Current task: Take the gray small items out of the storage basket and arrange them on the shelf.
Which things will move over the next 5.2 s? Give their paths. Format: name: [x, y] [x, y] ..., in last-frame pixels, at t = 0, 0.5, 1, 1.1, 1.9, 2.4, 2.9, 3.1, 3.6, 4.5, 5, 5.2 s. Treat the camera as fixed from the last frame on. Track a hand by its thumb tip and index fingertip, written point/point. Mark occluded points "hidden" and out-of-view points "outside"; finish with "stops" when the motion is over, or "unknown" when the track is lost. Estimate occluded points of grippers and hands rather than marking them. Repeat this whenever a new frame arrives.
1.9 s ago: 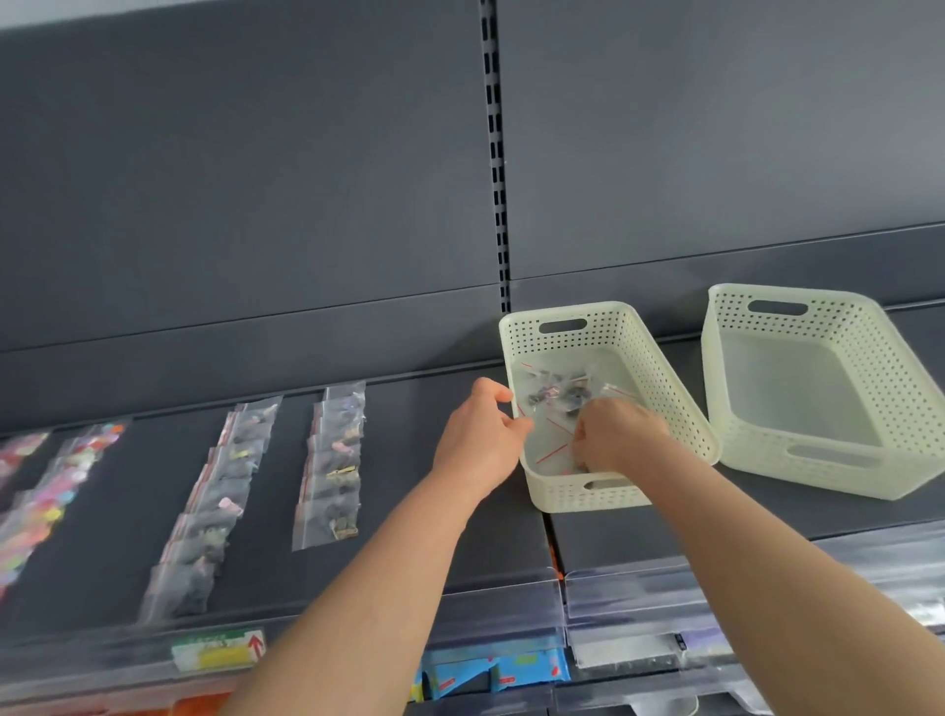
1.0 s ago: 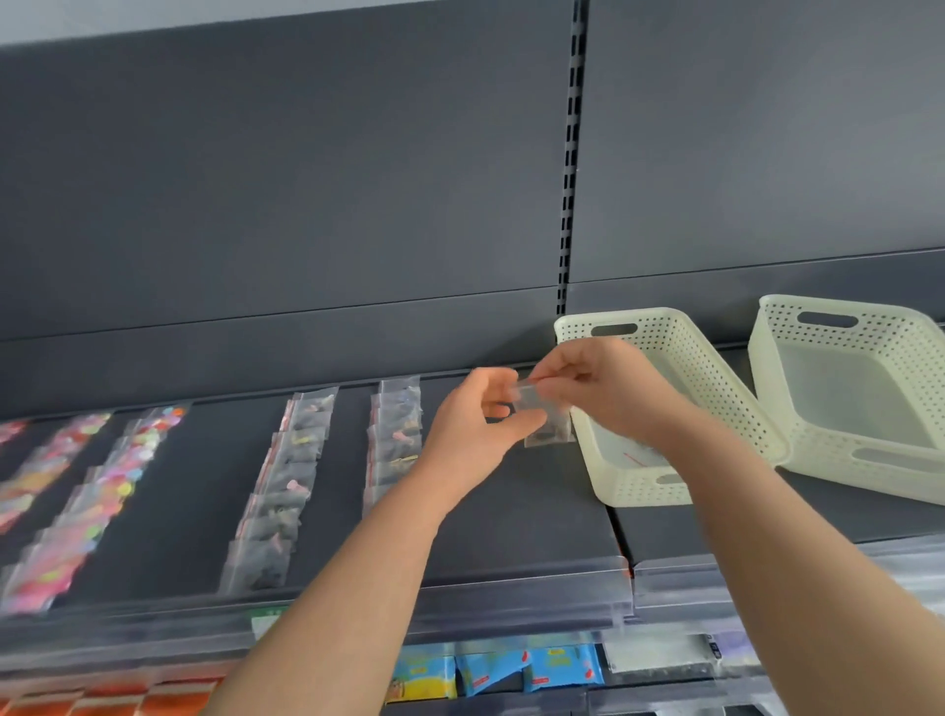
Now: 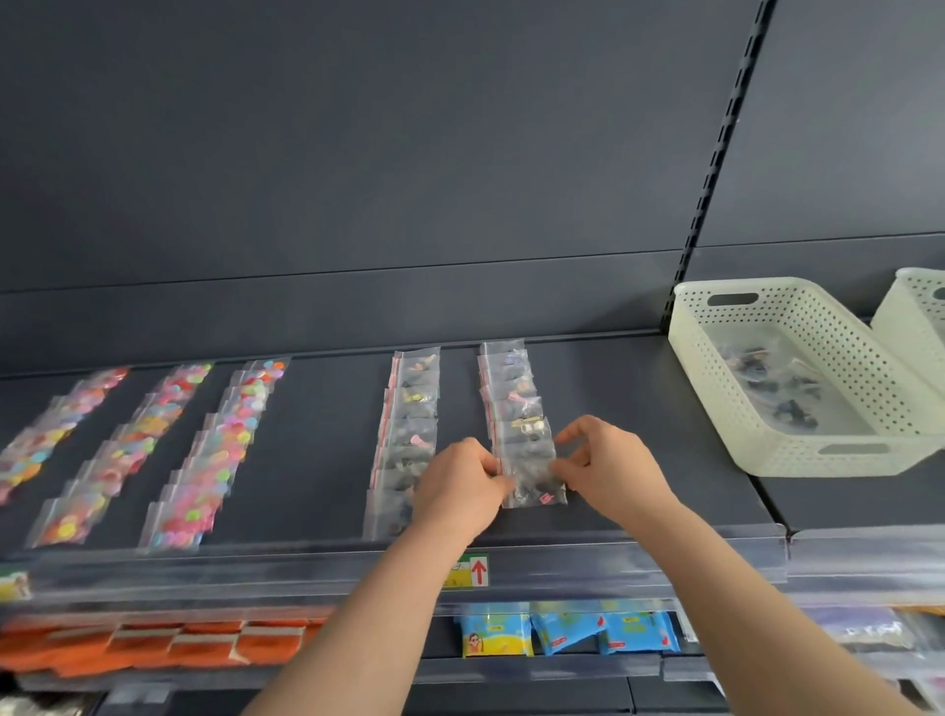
clear zip bag of gray clips: hidden hidden hidden hidden [862, 426] [849, 359] [698, 337] [657, 340] [621, 346] [612, 342] stops
pale green perforated storage basket: [797, 378] [797, 378] [797, 378] [798, 380] [849, 381] [859, 381] stops
left hand: [512, 472]/[497, 471] [541, 436]/[513, 424] [756, 373]/[730, 356] [760, 373]/[729, 353] [810, 382]/[786, 365] [820, 350]/[789, 351] [654, 324]/[666, 335] [613, 328]/[626, 337] [583, 338]/[595, 345] [628, 328]/[633, 327] [780, 337]/[781, 329] [774, 337]/[785, 330]
right hand: [557, 462]/[559, 444] [603, 428]/[597, 416] [841, 380]/[803, 381] [860, 381]/[817, 373] [891, 359]/[868, 358] [854, 365]/[852, 343] [707, 325]/[713, 332] [672, 321]/[668, 332] [632, 355]/[633, 351] [701, 307]/[689, 302] [816, 381]/[806, 367] [817, 357]/[804, 357]

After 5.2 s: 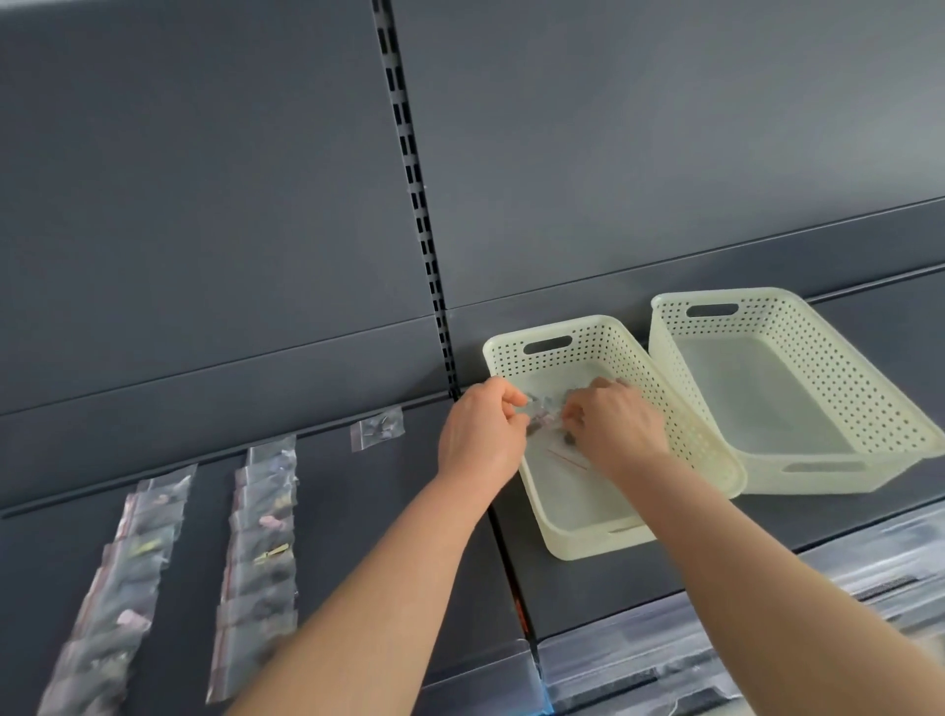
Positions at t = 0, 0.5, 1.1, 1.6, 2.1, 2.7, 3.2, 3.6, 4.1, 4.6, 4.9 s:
clear zip bag of gray clips: [563, 421] [474, 417] [382, 462] [375, 442] stops
clear zip bag of gray clips: [570, 446] [570, 446] [570, 446] [570, 446] [570, 446] [570, 446] [568, 470] [481, 399] [382, 479] stops
left hand: [513, 407]/[524, 397] [460, 406]/[471, 414] [365, 467]/[373, 476] [354, 457]/[360, 463] [393, 412]/[376, 406] [518, 414]/[525, 401] [513, 411]/[521, 397] [463, 401]/[473, 407] [359, 483]/[363, 492] [357, 476]/[360, 498] [374, 442]/[357, 450]
right hand: [571, 411]/[564, 411] [499, 372]/[491, 372] [418, 445]/[408, 456] [401, 424]/[401, 428] [431, 382]/[427, 377] [575, 452]/[579, 460] [588, 452]/[589, 454] [499, 391]/[498, 391] [416, 474]/[402, 470] [410, 459]/[418, 436] [417, 437]/[420, 417]

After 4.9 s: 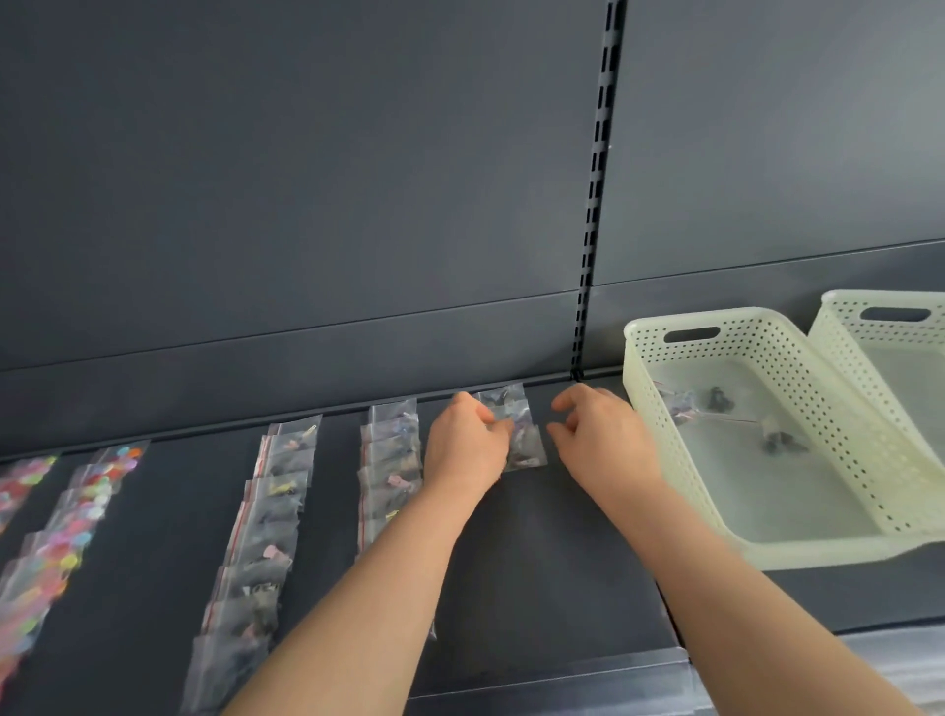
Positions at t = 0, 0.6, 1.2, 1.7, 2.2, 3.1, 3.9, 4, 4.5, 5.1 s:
clear zip bag of gray clips: [718, 400] [718, 400] [711, 399] [550, 402] [522, 452] [525, 475] stops
clear zip bag of gray clips: [780, 438] [780, 438] [780, 438] [780, 438] [780, 438] [780, 438] [716, 446] [707, 447] [652, 454] [544, 481]
left hand: [510, 417]/[492, 422] [683, 408]/[657, 397] [702, 392]/[668, 348] [549, 417]/[559, 423] [493, 458]/[498, 461] [514, 444]/[489, 436] [678, 418]/[678, 402] [677, 418]/[677, 402] [627, 400]/[638, 409] [494, 448]/[506, 457]
right hand: [556, 417]/[557, 397] [762, 404]/[738, 394] [750, 364]/[738, 332] [584, 417]/[581, 394] [552, 440]/[547, 446] [563, 418]/[560, 402] [773, 450]/[755, 421] [778, 438]/[745, 406] [656, 436]/[658, 350] [564, 474]/[561, 440]

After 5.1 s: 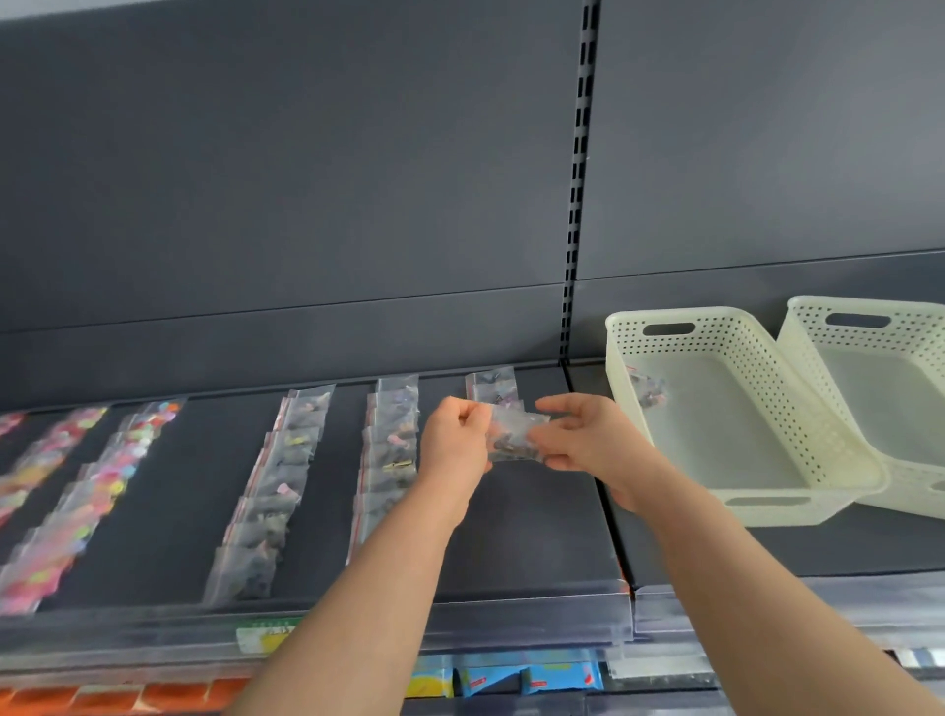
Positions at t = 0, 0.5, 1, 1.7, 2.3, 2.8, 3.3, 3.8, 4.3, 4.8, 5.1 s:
clear zip bag of gray clips: [515, 434] [506, 466] stops
clear zip bag with gray and pink clips: [651, 396] [651, 396] [651, 396] [651, 396] [670, 373] [549, 417] [495, 437] [510, 491] stops
left hand: [476, 408]/[486, 415] [483, 460]/[471, 448] [492, 426]/[470, 414] [640, 381]/[636, 369] [643, 373]/[634, 362] [518, 367]/[529, 384] [469, 439]/[475, 439] [490, 485]/[473, 466] [551, 414]/[539, 401] [645, 392]/[642, 377] [641, 392]/[643, 378]
right hand: [533, 431]/[535, 406] [533, 456]/[533, 428] [549, 416]/[542, 400] [690, 379]/[680, 362] [696, 361]/[692, 369] [575, 394]/[568, 373] [516, 426]/[511, 427] [531, 478]/[545, 462] [613, 380]/[599, 372] [682, 404]/[672, 382] [654, 387]/[644, 378]

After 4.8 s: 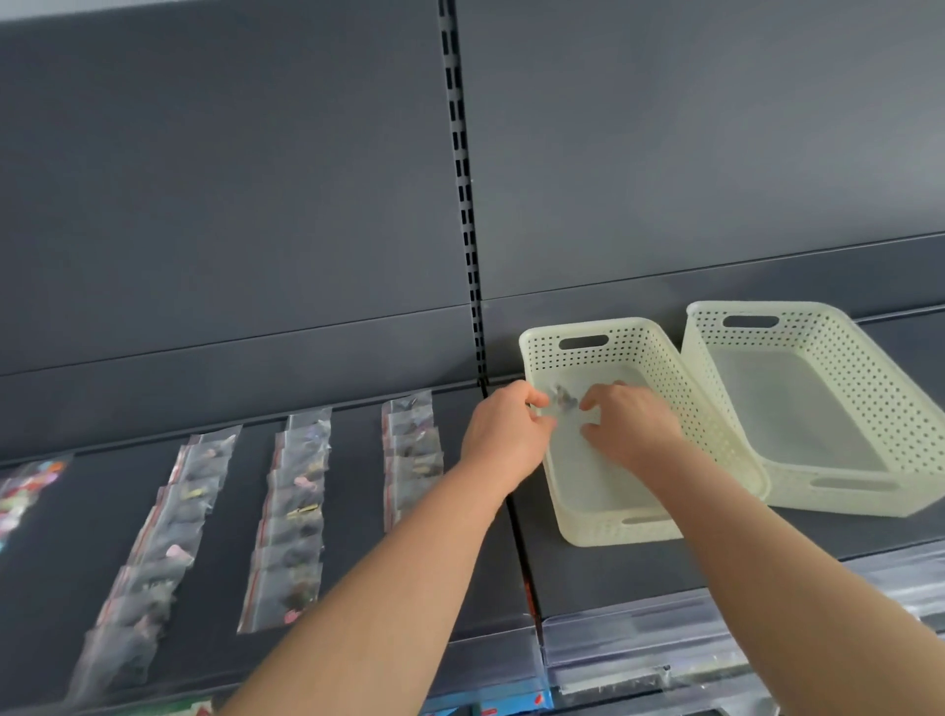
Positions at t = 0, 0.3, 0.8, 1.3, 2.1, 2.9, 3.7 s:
clear zip bag of gray clips: [564, 399] [559, 401] [533, 412] [419, 465] [417, 564] [365, 594] hidden
clear zip bag of gray clips: [114, 660] [114, 660] [114, 660] [114, 660] [114, 660] [135, 657] [398, 587]
left hand: [546, 413]/[545, 397] [544, 412]/[546, 397] [527, 389]/[521, 388] [398, 464]/[407, 476] [393, 544]/[366, 535] [105, 645]/[75, 630] [363, 581]/[363, 607]
right hand: [588, 419]/[580, 397] [564, 403]/[557, 393] [539, 381]/[537, 345] [451, 466]/[454, 432] [439, 535]/[453, 494] [144, 661]/[164, 608] [421, 579]/[419, 592]

